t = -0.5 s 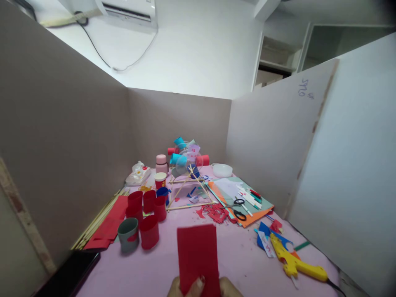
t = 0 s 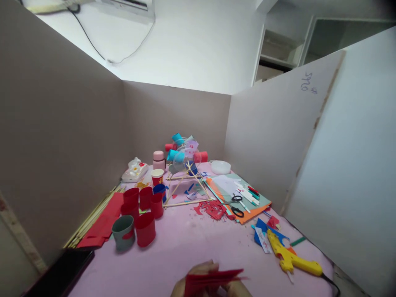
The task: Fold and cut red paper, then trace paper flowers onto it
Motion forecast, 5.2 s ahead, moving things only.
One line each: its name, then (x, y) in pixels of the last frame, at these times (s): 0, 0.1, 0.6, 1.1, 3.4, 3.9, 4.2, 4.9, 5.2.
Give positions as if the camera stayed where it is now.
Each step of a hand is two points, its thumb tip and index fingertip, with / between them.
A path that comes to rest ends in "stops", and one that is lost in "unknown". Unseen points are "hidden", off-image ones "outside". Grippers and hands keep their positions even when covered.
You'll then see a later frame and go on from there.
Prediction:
stack of red paper strips: hidden hidden (199, 249) (204, 259) (206, 255) (199, 267) (195, 265) (193, 258) (195, 266)

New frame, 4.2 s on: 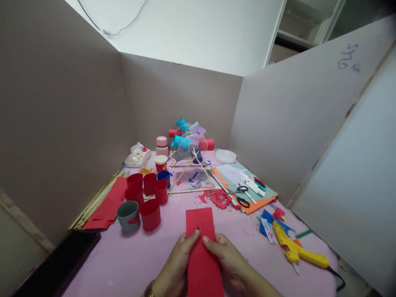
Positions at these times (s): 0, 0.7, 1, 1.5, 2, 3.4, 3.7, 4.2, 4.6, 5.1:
stack of red paper strips: (203, 252) (199, 245) (202, 252) (200, 259) (196, 264) (198, 268) stops
black-handled scissors: (241, 196) (240, 192) (237, 193) (248, 228) (250, 259) (247, 265) stops
left hand: (202, 228)/(207, 229) (204, 235)/(209, 237) (206, 242)/(215, 247) (205, 245)/(217, 248) (202, 248)/(214, 251) (206, 254)/(218, 259) stops
right hand: (204, 239)/(193, 243) (236, 194)/(234, 189) (236, 197)/(235, 190) (243, 225)/(238, 218) (254, 280)/(240, 263) (247, 284)/(234, 270) (249, 287)/(235, 271) (249, 288)/(236, 272) (248, 287)/(237, 273) (247, 284)/(236, 271)

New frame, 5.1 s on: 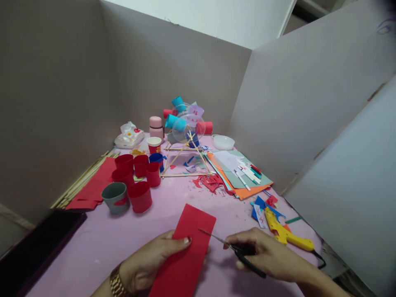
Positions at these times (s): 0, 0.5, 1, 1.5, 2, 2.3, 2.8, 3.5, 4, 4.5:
stack of red paper strips: (186, 252) (188, 255) (189, 256) (191, 258) (193, 259) (194, 260) (194, 260) (197, 262) (189, 268) (171, 254)
black-handled scissors: (236, 250) (235, 251) (233, 251) (231, 251) (228, 251) (228, 252) (226, 252) (225, 250) (221, 245) (235, 200)
left hand: (193, 239)/(204, 245) (195, 245)/(206, 247) (197, 247)/(208, 250) (199, 249)/(211, 249) (200, 254)/(214, 254) (203, 254)/(215, 255) (201, 255)/(215, 257) (203, 257)/(218, 258) (200, 253)/(213, 259) (183, 227)/(195, 233)
right hand: (233, 268)/(224, 254) (235, 273)/(221, 255) (233, 274)/(220, 257) (229, 273)/(217, 259) (226, 276)/(215, 263) (227, 278)/(215, 249) (225, 273)/(217, 263) (223, 273)/(213, 265) (218, 261)/(217, 256) (235, 204)/(230, 196)

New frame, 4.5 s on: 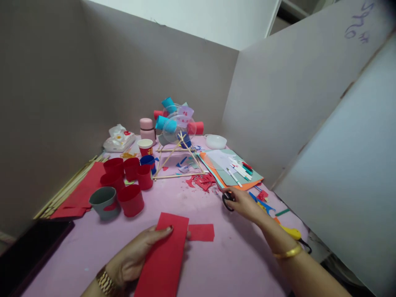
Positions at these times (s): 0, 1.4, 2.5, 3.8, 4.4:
stack of red paper strips: (164, 256) (170, 235) (196, 228) (196, 235) (194, 231)
black-handled scissors: (226, 197) (226, 187) stops
small red paper offcut: (201, 233) (226, 171) (225, 178) stops
left hand: (176, 228)/(188, 233) (177, 221)/(185, 225) (177, 234)/(171, 239) (176, 233)/(176, 233) unknown
right hand: (227, 201)/(222, 194) (225, 173)/(225, 170) (215, 226)/(217, 206) (214, 231)/(215, 234) (199, 225)/(196, 221)

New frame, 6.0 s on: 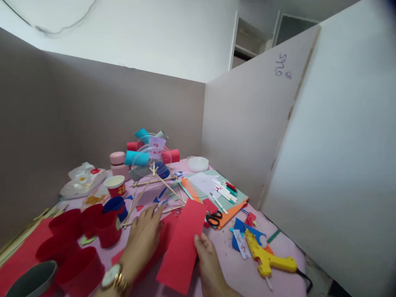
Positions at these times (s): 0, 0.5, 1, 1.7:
stack of red paper strips: (158, 239) (150, 255) stops
red paper sheet: (183, 246) outside outside outside
white marker with green cap: (218, 203) (218, 203) (219, 202) outside
left hand: (163, 225)/(168, 215) (162, 289)/(166, 292) outside outside
right hand: (194, 233)/(189, 232) (222, 208)/(216, 210) (219, 200)/(220, 196) (182, 296)/outside

